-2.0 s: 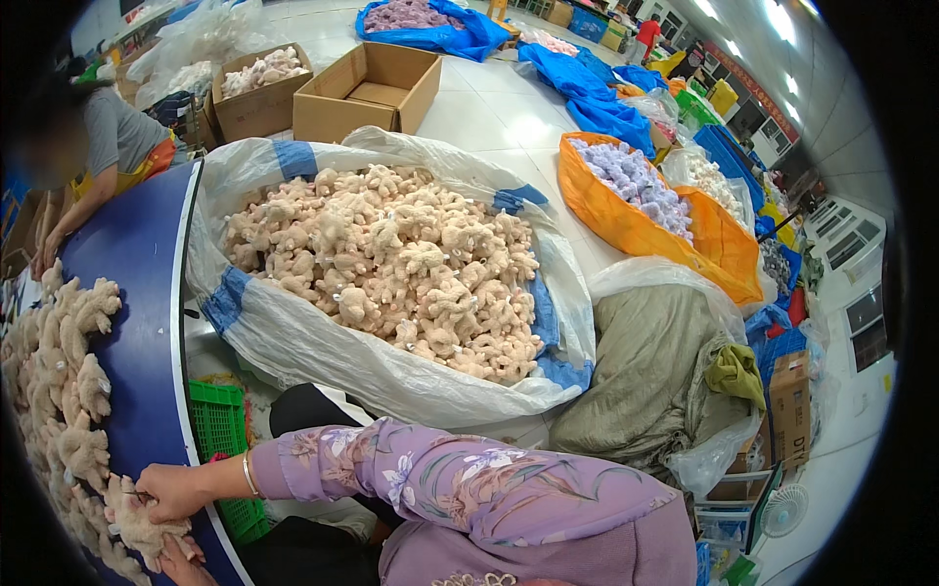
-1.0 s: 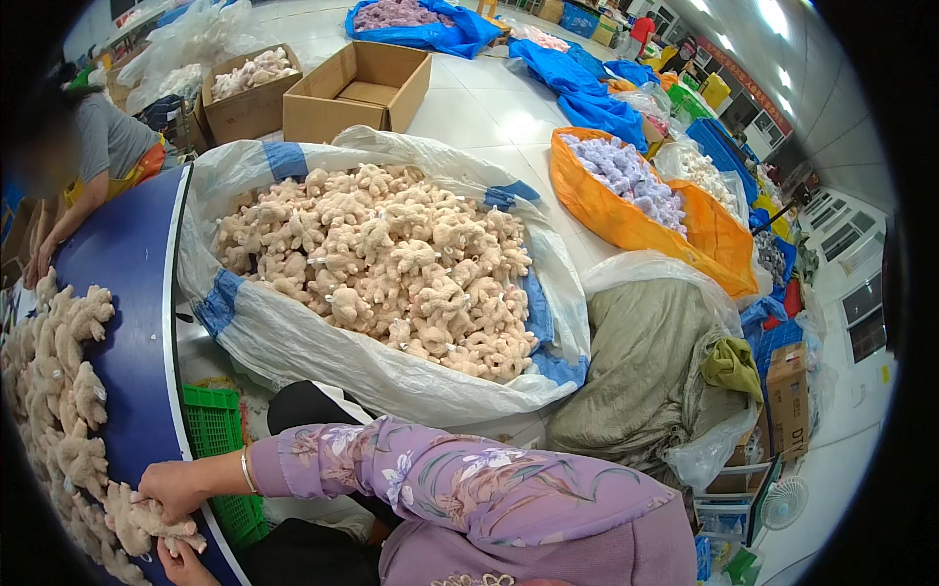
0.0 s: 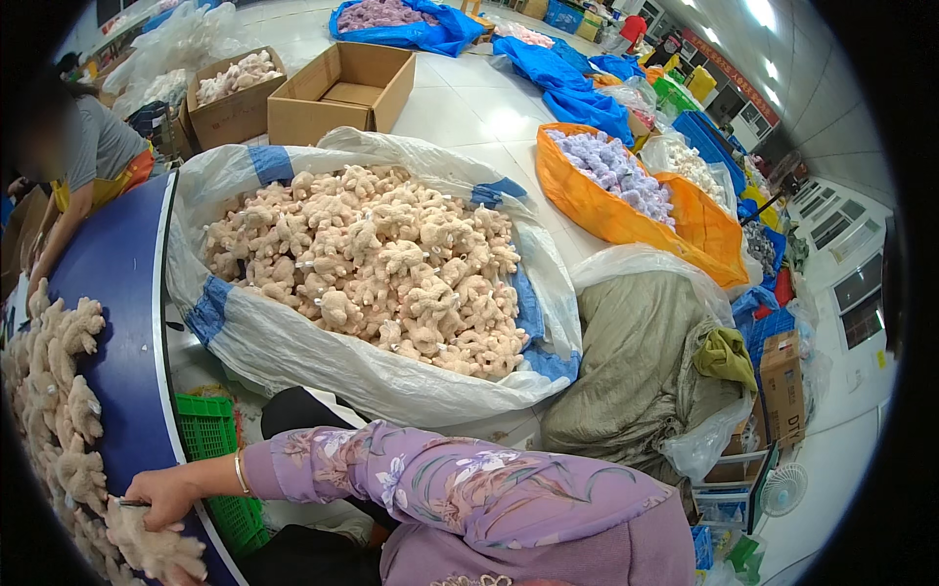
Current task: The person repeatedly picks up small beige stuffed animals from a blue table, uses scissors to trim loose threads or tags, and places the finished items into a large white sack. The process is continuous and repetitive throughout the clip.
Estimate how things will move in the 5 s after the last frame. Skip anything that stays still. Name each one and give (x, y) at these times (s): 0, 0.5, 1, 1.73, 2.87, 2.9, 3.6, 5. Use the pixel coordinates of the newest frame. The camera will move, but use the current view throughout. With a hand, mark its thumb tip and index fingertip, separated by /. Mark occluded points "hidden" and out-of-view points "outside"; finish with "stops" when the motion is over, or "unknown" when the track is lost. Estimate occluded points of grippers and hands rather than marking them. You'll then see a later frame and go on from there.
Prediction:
small dark thread scissors: (134, 502) (124, 491) (126, 473) (132, 444) (134, 482) (135, 482) (180, 539) (140, 473)
beige plush animal: (153, 545) (151, 539) (158, 531) (162, 514) hidden hidden hidden hidden
beige plush animal: (81, 478) (81, 478) (81, 478) (81, 478) (137, 534) (136, 533) (146, 547) (162, 525)
left hand: (179, 558)/(165, 551) (180, 553)/(174, 544) (180, 558)/(170, 545) (179, 537)/(179, 526) (145, 552)/(133, 542) (141, 559)/(129, 541) (148, 544)/(137, 529) (144, 537)/(159, 520)
right hand: (158, 537)/(151, 528) (142, 516)/(145, 507) (142, 496)/(148, 488) (127, 459)/(142, 466) (134, 503)/(144, 507) (135, 504)/(144, 508) (179, 554)/(177, 543) (143, 496)/(146, 487)

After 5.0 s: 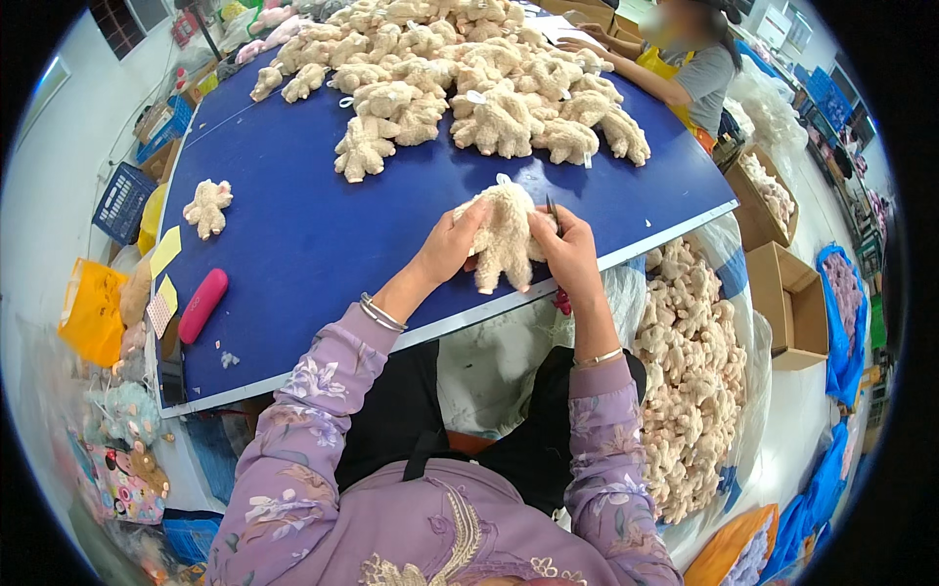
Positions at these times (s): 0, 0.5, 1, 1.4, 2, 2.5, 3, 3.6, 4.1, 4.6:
small dark thread scissors: (553, 215) (567, 207) (579, 199) (576, 199) (567, 210) (559, 220) (632, 224) (541, 222) (513, 260) (544, 245)
beige plush animal: (503, 231) (619, 191) hidden hidden hidden hidden hidden hidden hidden hidden
beige plush animal: hidden hidden hidden (476, 149) (518, 247) (503, 223) (809, 243) hidden hidden hidden
beige plush animal: hidden hidden hidden (494, 185) (494, 185) (494, 185) (494, 185) (509, 177) (494, 188) (464, 202)
beige plush animal: (362, 148) (362, 148) (362, 148) (426, 201) (386, 201) stops
left hand: (484, 203)/(501, 225) (414, 136)/(436, 145) (432, 125)/(410, 104) (469, 166)/(464, 140) (496, 218)/(501, 214) (499, 217)/(500, 209) (464, 185)/(466, 180) (491, 208)/(503, 210) (491, 203)/(489, 180) (461, 190)/(479, 187)
right hand: (532, 214)/(531, 215) (666, 202)/(635, 183) (566, 193)/(552, 204) (564, 193)/(548, 203) (569, 198)/(538, 208) (534, 222)/(531, 226) (655, 188)/(621, 184) (523, 217)/(523, 204) (500, 257)/(494, 243) (524, 247)/(520, 238)

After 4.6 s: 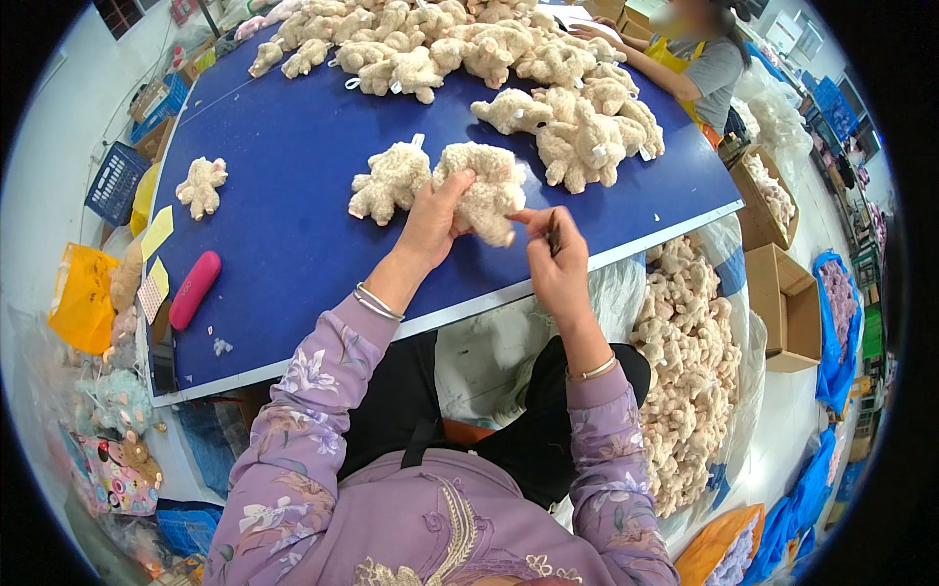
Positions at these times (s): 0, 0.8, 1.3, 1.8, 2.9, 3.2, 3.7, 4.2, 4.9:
small dark thread scissors: (553, 234) (573, 215) (530, 239) (510, 248) (533, 247) (552, 210) (607, 205) (531, 225) (535, 231)
beige plush animal: (480, 188) (507, 180) (494, 184) (479, 189) (468, 186) (493, 196) (806, 307) hidden hidden
beige plush animal: (389, 180) (389, 180) (389, 180) (389, 180) (389, 180) (389, 180) (407, 171) (473, 175) (458, 177)
left hand: (469, 173)/(487, 172) (480, 182)/(488, 164) (481, 188)/(490, 184) (467, 169)/(477, 162) (458, 169)/(473, 161) (485, 179)/(492, 168) (421, 193)/(392, 149) (456, 165)/(475, 157) (461, 168)/(477, 161)
right hand: (532, 236)/(529, 226) (535, 210)/(538, 208) (509, 238)/(520, 221) (494, 248)/(507, 236) (511, 244)/(513, 229) (523, 211)/(525, 215) (583, 194)/(565, 191) (499, 221)/(502, 204) (499, 230)/(516, 215)

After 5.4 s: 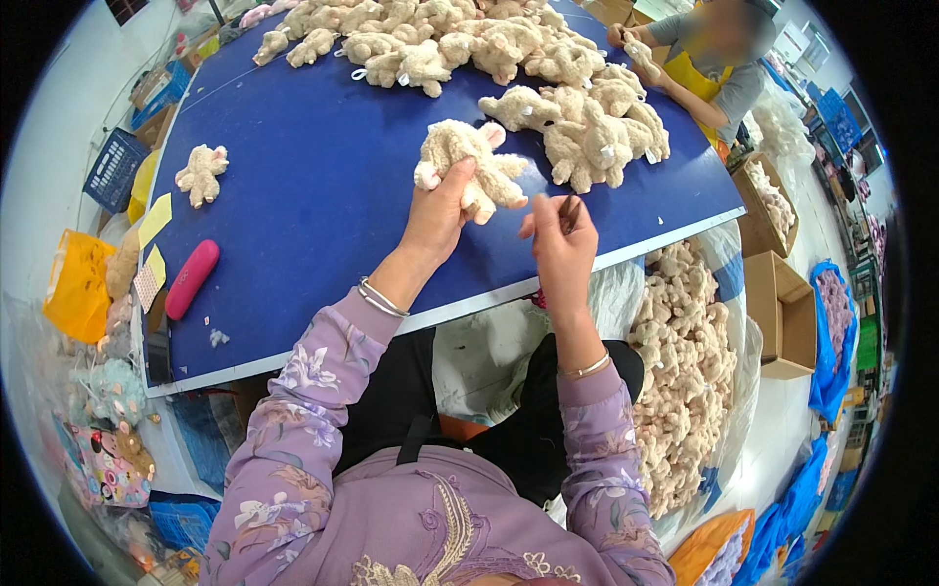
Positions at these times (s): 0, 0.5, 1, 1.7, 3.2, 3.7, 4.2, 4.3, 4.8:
small dark thread scissors: (568, 214) (504, 238) (549, 229) (561, 229) hidden (680, 312) (613, 347) (598, 347) (519, 233)
beige plush animal: (469, 167) (473, 174) (437, 154) (510, 226) (651, 383) hidden hidden hidden hidden
left hand: (473, 156)/(485, 143) (470, 166)/(480, 157) (422, 136)/(441, 129) (504, 209)/(506, 207) (551, 359)/(574, 345) (505, 314)/(515, 320) (521, 358)/(541, 357) (501, 365)/(509, 380) (255, 492)/(331, 497)
right hand: (539, 198)/(544, 220) (481, 230)/(496, 226) (510, 224)/(516, 229) (529, 225)/(528, 223) (675, 400)/(689, 373) (669, 307)/(663, 309) (597, 342)/(592, 349) (584, 343)/(578, 350) (505, 233)/(492, 246)

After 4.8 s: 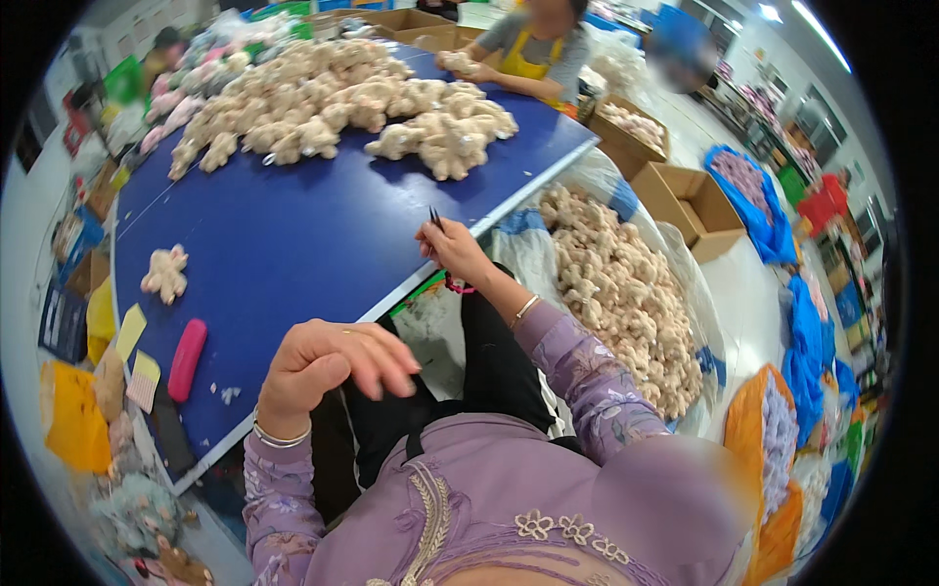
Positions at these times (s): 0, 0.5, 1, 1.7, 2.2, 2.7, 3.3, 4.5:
small dark thread scissors: (436, 221) (438, 216) (369, 175) hidden hidden hidden hidden hidden
heap of beige plush animals: (337, 100) (337, 100) (337, 100) (337, 100) (337, 100) (287, 124) (267, 133) (307, 168)
left hand: (332, 375)/(387, 381) outside (165, 272)/(291, 193) (204, 195)/(191, 192) (212, 191)/(200, 187) (213, 200)/(199, 193) unknown
right hand: (426, 225)/(421, 240) (424, 219)/(418, 233) (359, 180)/(364, 192) (345, 196)/(356, 196) (252, 52)/(259, 60) (264, 104)/(263, 107) (247, 100)/(250, 106) (320, 101)/(314, 103)

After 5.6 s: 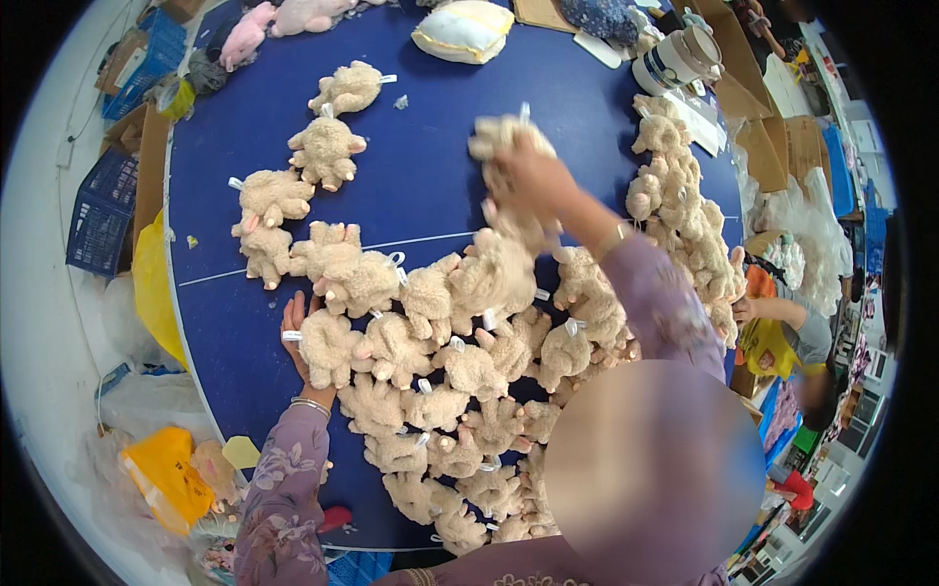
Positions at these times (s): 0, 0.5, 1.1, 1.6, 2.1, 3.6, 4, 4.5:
small dark thread scissors: hidden hidden hidden hidden hidden hidden (525, 520) (564, 571)
beige plush animal: hidden hidden hidden hidden (546, 534) (527, 525) (515, 529) (546, 562)
heap of beige plush animals: (469, 352) (429, 358) (476, 389) (550, 395) (562, 412) (552, 419) (550, 410) (571, 535)
left hand: (344, 322)/(319, 295) (347, 317)/(324, 292) (350, 317)/(325, 289) (232, 273)/(222, 264) (496, 224)/(491, 196) (377, 408)/(364, 378) (440, 349)/(425, 314) (489, 546)/(495, 542)
right hand: (501, 185)/(497, 152) (404, 72)/(405, 69) (547, 294)/(540, 284) (517, 549)/(508, 545) (570, 523)/(567, 524) (532, 536)/(551, 515) (524, 531)/(535, 522) (553, 568)/(557, 562)

